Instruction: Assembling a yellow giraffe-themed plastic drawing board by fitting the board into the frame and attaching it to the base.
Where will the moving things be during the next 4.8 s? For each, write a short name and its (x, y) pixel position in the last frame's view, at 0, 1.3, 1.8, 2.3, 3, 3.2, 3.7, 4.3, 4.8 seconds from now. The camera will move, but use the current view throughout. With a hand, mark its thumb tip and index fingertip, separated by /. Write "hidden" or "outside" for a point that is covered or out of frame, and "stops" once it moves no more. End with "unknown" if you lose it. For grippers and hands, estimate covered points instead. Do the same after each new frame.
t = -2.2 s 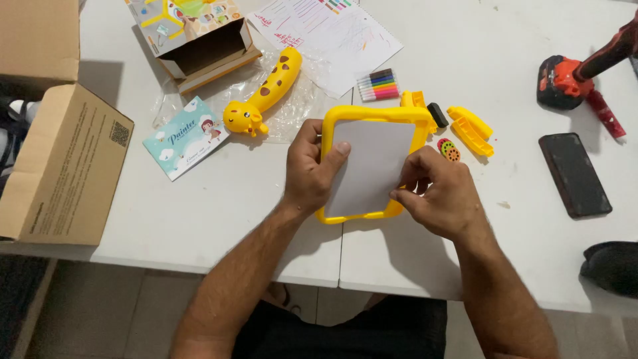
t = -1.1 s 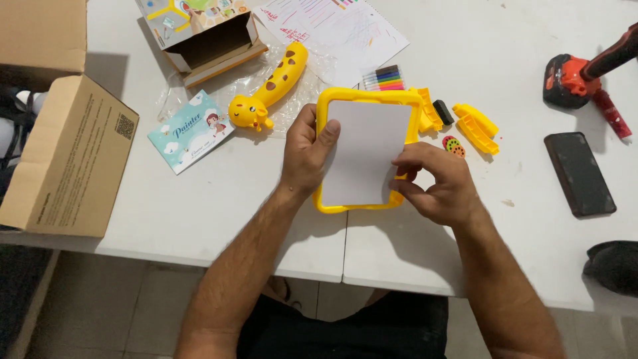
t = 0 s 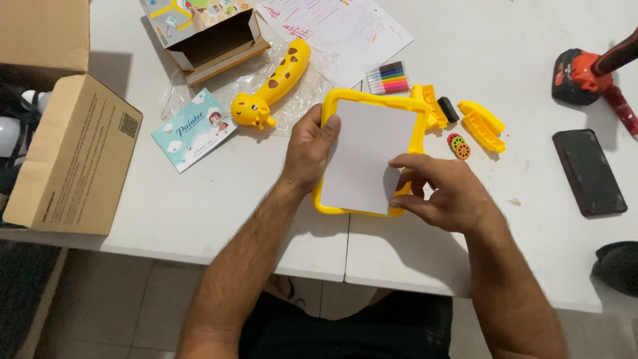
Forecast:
yellow plastic drawing board frame: (371, 154) (392, 137) (392, 136) (390, 139) (393, 144) (390, 143) (378, 130) (390, 117) (397, 127)
white drawing sheet: (366, 157) (390, 141) (389, 146) (388, 153) (397, 156) (388, 152) (373, 139) (383, 128) (392, 142)
left hand: (339, 115)/(344, 120) (362, 145)/(338, 106) (349, 134)/(338, 101) (344, 133)/(336, 103) (350, 136)/(342, 104) (348, 135)/(338, 106) (334, 123)/(321, 96) (337, 131)/(316, 105) (344, 122)/(341, 123)
right hand: (396, 197)/(393, 164) (450, 152)/(440, 131) (431, 166)/(426, 138) (418, 166)/(411, 148) (423, 154)/(422, 139) (419, 156)/(415, 137) (437, 166)/(435, 150) (413, 146)/(422, 125) (432, 142)/(454, 112)

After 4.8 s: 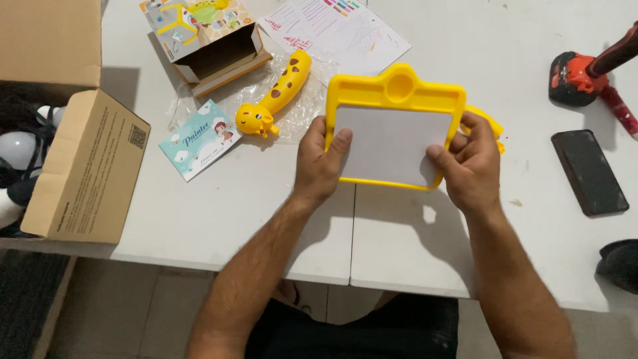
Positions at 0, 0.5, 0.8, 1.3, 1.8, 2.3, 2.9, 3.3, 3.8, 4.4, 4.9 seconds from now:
yellow plastic drawing board frame: (394, 133) (387, 120) (391, 121) (402, 130) (408, 138) (406, 138) (390, 129) (388, 128) (390, 132) (392, 122) (392, 125)
white drawing sheet: (390, 147) (387, 136) (391, 137) (401, 150) (409, 156) (408, 156) (391, 144) (389, 143) (393, 147) (396, 141) (394, 152)
left hand: (342, 129)/(340, 130) (342, 138)/(332, 144) (342, 142)/(336, 146) (348, 157)/(339, 157) (357, 173)/(335, 174) (357, 169)/(345, 165) (345, 148)/(339, 149) (341, 149)/(337, 149) (341, 152)/(336, 148) (344, 142)/(349, 123) (343, 141)/(345, 126)
right hand: (429, 146)/(449, 117) (432, 141)/(440, 126) (446, 145)/(454, 116) (471, 132)/(479, 119) (470, 123)/(493, 123) (478, 119)/(508, 130) (447, 133)/(459, 116) (449, 137)/(461, 111) (445, 145)/(464, 115) (447, 129)/(474, 105) (456, 149)/(469, 138)

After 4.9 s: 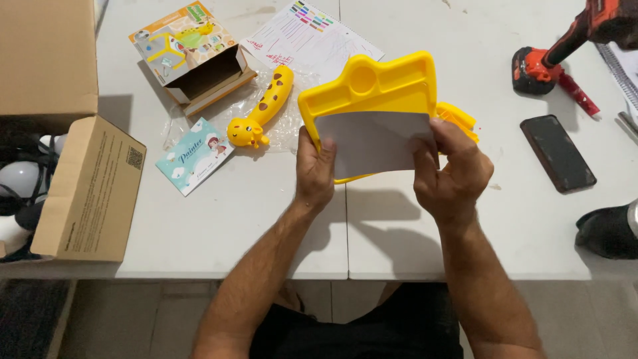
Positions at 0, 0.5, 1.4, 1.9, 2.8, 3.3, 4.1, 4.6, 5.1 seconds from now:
yellow plastic drawing board frame: (371, 120) (371, 127) (364, 123) (362, 123) (360, 125) (365, 127) (354, 120) stops
white drawing sheet: (375, 144) (374, 142) (370, 141) (364, 148) (359, 152) (364, 148) (357, 134) stops
left hand: (329, 138)/(330, 126) (325, 142)/(324, 136) (315, 144)/(317, 139) (317, 148)/(320, 143) (318, 154)/(318, 152) (322, 156)/(322, 156) (310, 140)/(311, 140) (313, 141)/(313, 139) (314, 141)/(313, 135)
right hand: (429, 135)/(438, 124) (414, 137)/(435, 112) (432, 134)/(433, 118) (418, 130)/(415, 118) (385, 141)/(406, 116) (392, 137)/(412, 120) (421, 135)/(406, 110) (420, 153)/(414, 111) (419, 151)/(414, 115)

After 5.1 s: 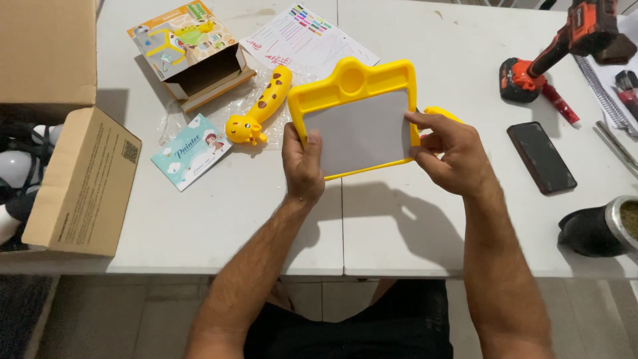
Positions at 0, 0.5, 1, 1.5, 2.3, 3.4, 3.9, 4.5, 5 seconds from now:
yellow plastic drawing board frame: (355, 121) (359, 121) (363, 123) (378, 149) (371, 169) (368, 146) (369, 157) stops
white drawing sheet: (358, 134) (362, 134) (364, 135) (373, 159) (364, 170) (367, 141) (368, 153) stops
left hand: (314, 136)/(312, 131) (340, 153)/(321, 130) (341, 149)/(322, 127) (343, 160)/(333, 133) (336, 145)/(342, 125) (337, 134)/(326, 118) (325, 131)/(332, 123) (325, 132)/(333, 129) (329, 132)/(338, 128)
right hand: (414, 149)/(410, 115) (414, 151)/(414, 114) (392, 147)/(420, 93) (404, 139)/(414, 109) (394, 147)/(402, 127) (401, 152)/(413, 135) (403, 137)/(400, 129) (405, 143)/(405, 132) (408, 143)/(405, 130)

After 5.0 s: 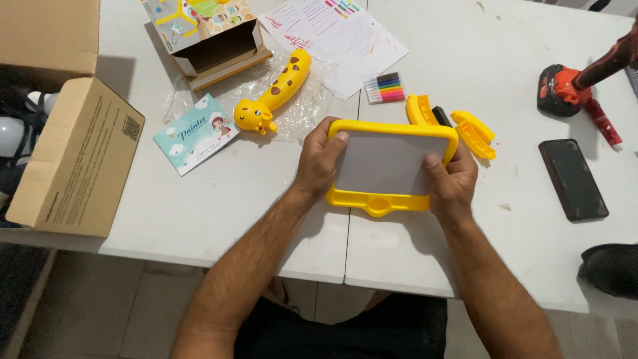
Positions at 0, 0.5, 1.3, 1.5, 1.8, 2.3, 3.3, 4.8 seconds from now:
yellow plastic drawing board frame: (388, 167) (399, 155) (408, 144) (400, 149) (396, 152) (399, 151) (401, 151) (404, 143)
white drawing sheet: (389, 163) (401, 150) (408, 141) (396, 146) (393, 151) (395, 149) (394, 151) (402, 141)
left hand: (346, 136)/(355, 132) (352, 150)/(354, 116) (357, 143)/(351, 117) (351, 137)/(345, 122) (343, 131)/(338, 132) (345, 131)/(335, 125) (349, 131)/(347, 109) (339, 127)/(337, 119)
right hand: (432, 157)/(430, 140) (444, 147)/(443, 134) (447, 150)/(454, 138) (434, 162)/(442, 150) (429, 169)/(437, 157) (433, 164)/(442, 152) (433, 162)/(441, 150) (446, 153)/(450, 142)

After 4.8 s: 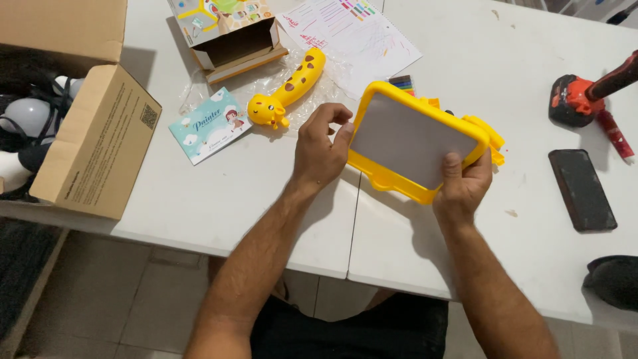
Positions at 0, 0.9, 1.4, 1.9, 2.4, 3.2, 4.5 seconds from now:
yellow plastic drawing board frame: (414, 143) (423, 141) (418, 144) (418, 145) (419, 148) (411, 151) (406, 154)
white drawing sheet: (412, 141) (422, 137) (417, 138) (417, 140) (417, 143) (409, 147) (405, 152)
left hand: (351, 124)/(349, 116) (355, 148)/(367, 122) (354, 146)/(364, 127) (356, 143)/(364, 127) (355, 148)/(363, 135) (359, 129)/(353, 136) (359, 128)/(357, 111)
right hand: (455, 154)/(460, 144) (464, 145)/(470, 133) (459, 145)/(462, 133) (458, 144)/(462, 132) (458, 148)/(462, 136) (449, 150)/(451, 142) (443, 157)/(444, 147)

